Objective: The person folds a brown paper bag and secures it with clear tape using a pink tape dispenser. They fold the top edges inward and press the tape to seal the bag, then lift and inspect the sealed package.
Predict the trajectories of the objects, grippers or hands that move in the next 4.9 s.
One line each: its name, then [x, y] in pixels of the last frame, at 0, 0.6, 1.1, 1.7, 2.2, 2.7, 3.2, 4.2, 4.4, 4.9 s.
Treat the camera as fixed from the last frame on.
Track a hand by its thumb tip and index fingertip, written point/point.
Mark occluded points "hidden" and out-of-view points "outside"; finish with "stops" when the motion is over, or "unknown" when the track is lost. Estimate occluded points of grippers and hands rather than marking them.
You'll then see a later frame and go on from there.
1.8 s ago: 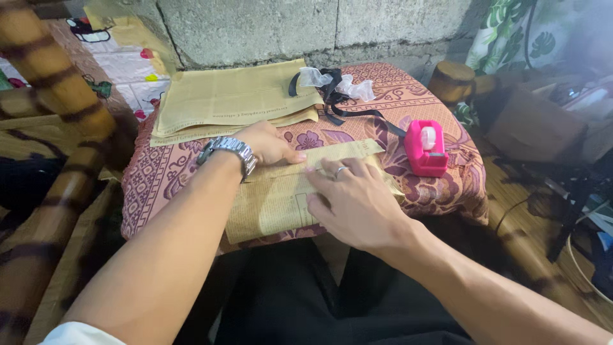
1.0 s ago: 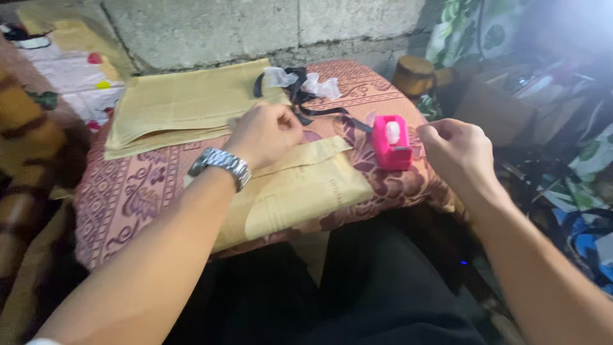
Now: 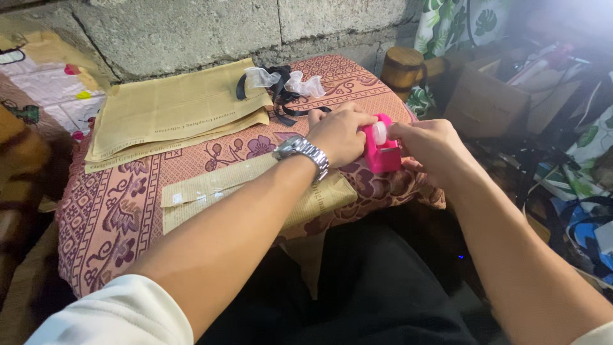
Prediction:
left hand: [364, 133]/[378, 124] [371, 130]/[375, 132] [385, 128]/[380, 131] [382, 127]/[378, 138] [384, 126]/[380, 130] [356, 129]/[353, 129] [345, 124]/[338, 130] [365, 103]/[358, 108] [365, 103]/[358, 107] [365, 97]/[361, 100]
right hand: [389, 130]/[391, 142] [399, 156]/[395, 170] [389, 159]/[383, 173] [385, 162]/[383, 172] [396, 165]/[386, 175] [378, 175]/[370, 188] [387, 164]/[371, 172] [388, 135]/[391, 143] [385, 135]/[395, 146] [384, 130]/[395, 143]

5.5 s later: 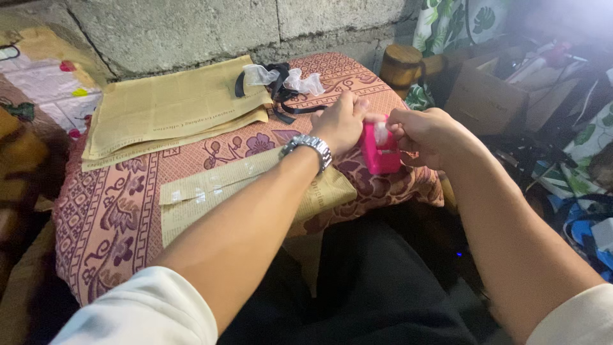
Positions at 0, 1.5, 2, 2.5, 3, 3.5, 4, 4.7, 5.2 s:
brown paper package: [244, 182] [244, 182] [244, 182] [244, 182] [272, 198] [270, 198] [267, 199] stops
pink tape dispenser: [380, 146] [380, 144] [367, 155] stops
strip of clear tape: hidden [390, 160] [319, 96] [261, 137] [285, 165] [284, 163] [286, 165] [286, 165] [280, 166]
left hand: [366, 100]/[359, 104] [368, 99]/[363, 110] [312, 84]/[305, 98] [225, 136]/[224, 143] [278, 170]/[270, 162] [274, 171]/[269, 160] [277, 162]/[271, 162] [276, 153]/[261, 139] [278, 159]/[261, 145]
right hand: [392, 126]/[399, 129] [397, 163]/[397, 181] [331, 98]/[327, 110] [276, 148]/[277, 140] [292, 196]/[286, 173] [295, 199]/[287, 154] [293, 204]/[286, 179] [293, 203]/[285, 176] [287, 203]/[278, 172]

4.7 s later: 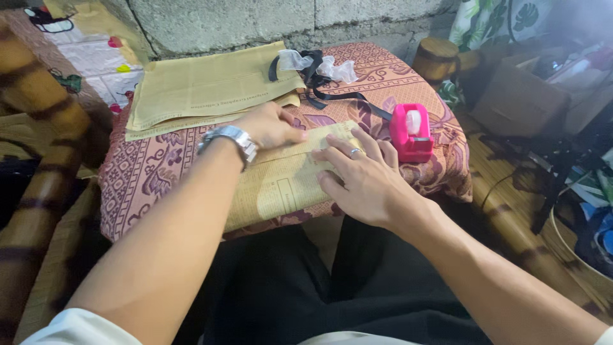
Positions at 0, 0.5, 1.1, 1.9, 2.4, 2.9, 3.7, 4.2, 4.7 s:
brown paper package: [297, 176] [294, 174] [343, 180] stops
pink tape dispenser: [412, 132] [412, 132] [412, 132] [427, 133] [429, 135] [427, 137] [420, 137] [423, 135] [427, 135]
left hand: [306, 135]/[291, 120] [308, 140]/[291, 126] [307, 123]/[304, 122] [417, 122]/[427, 115] [418, 119]/[413, 128] [425, 113]/[413, 113] [423, 119]/[414, 112] stops
right hand: [323, 181]/[316, 155] [318, 180]/[310, 150] [418, 159]/[429, 174] [428, 154]/[425, 164] [444, 135]/[443, 145] [437, 135]/[440, 149] [441, 151]/[435, 154] [429, 151]/[423, 165] [432, 155]/[434, 166]

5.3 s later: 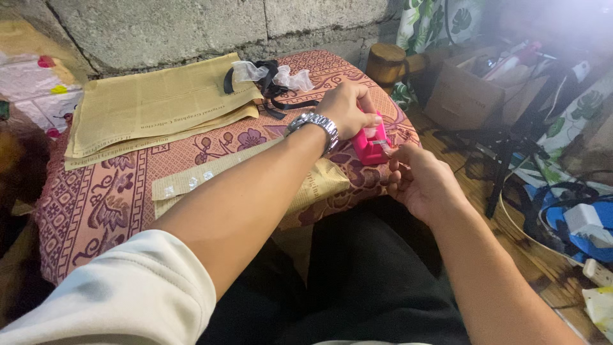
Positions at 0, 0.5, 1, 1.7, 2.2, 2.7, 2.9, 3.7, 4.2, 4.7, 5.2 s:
left hand: [377, 122]/[368, 117] [377, 123]/[369, 119] [374, 117]/[365, 113] [359, 121]/[366, 102] [372, 135]/[369, 123] [374, 110]/[367, 110] [372, 102]/[365, 103] [380, 125]/[372, 124] [383, 139]/[377, 135] [376, 152]/[376, 148] [369, 172]/[372, 164]
right hand: [395, 151]/[397, 157] [382, 151]/[387, 160] [383, 154]/[385, 163] [422, 134]/[416, 136] [434, 137]/[426, 139] [397, 150]/[395, 140] [390, 147]/[394, 141] [388, 159]/[395, 137] [399, 148]/[401, 141] [400, 156]/[405, 137] [413, 147]/[410, 134]

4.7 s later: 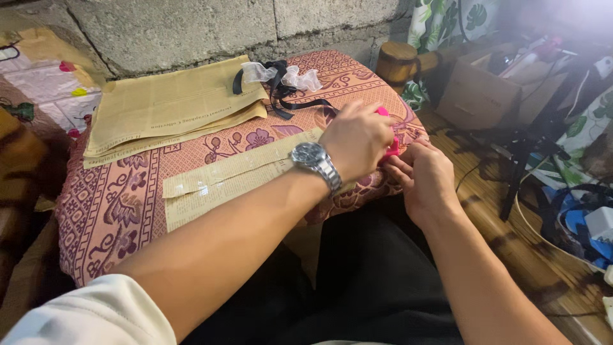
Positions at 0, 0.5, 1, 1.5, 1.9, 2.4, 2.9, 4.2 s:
brown paper package: [249, 180] [249, 180] [249, 180] [249, 180] [257, 189] [252, 190] [249, 189] [239, 191]
pink tape dispenser: [390, 137] [375, 133] stops
small piece of clear tape: hidden [428, 131] [256, 153] [180, 145] [187, 141] [183, 142] [180, 142] hidden
left hand: [382, 151]/[383, 146] [374, 171]/[378, 162] [246, 154]/[252, 159] [185, 146]/[193, 152] [184, 139]/[192, 149] [168, 158]/[174, 157] [195, 165]/[179, 149] [209, 197]/[168, 165]
right hand: [407, 155]/[413, 136] [421, 146]/[418, 133] [270, 161]/[267, 165] [249, 191]/[256, 176] [289, 178]/[288, 155] [223, 216]/[225, 177] [303, 188]/[296, 211] [261, 175]/[276, 113]

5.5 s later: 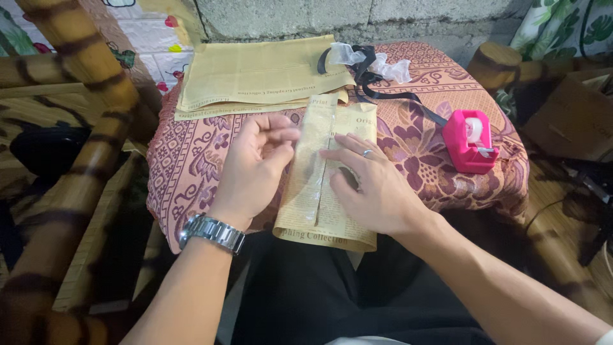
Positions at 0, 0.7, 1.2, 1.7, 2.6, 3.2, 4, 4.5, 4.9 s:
brown paper package: [329, 172] [331, 170] [334, 170] [330, 170] [325, 158] [327, 163] stops
small piece of clear tape: hidden [292, 120] [311, 125] [282, 102] [280, 88] [268, 99] [285, 114] [299, 125] [317, 126]
left hand: [290, 148]/[287, 126] [296, 162]/[291, 125] [298, 169]/[309, 127] [309, 134]/[281, 102] [324, 131]/[283, 86] [301, 123]/[273, 104] [284, 157]/[285, 134] [285, 151]/[302, 129] [299, 156]/[315, 129]
right hand: [334, 176]/[325, 153] [362, 166]/[360, 142] [350, 177]/[348, 147] [367, 130]/[384, 121] [352, 124]/[349, 117] [333, 179]/[330, 162] [331, 180]/[322, 161] [335, 172]/[323, 161] [343, 141]/[336, 144]

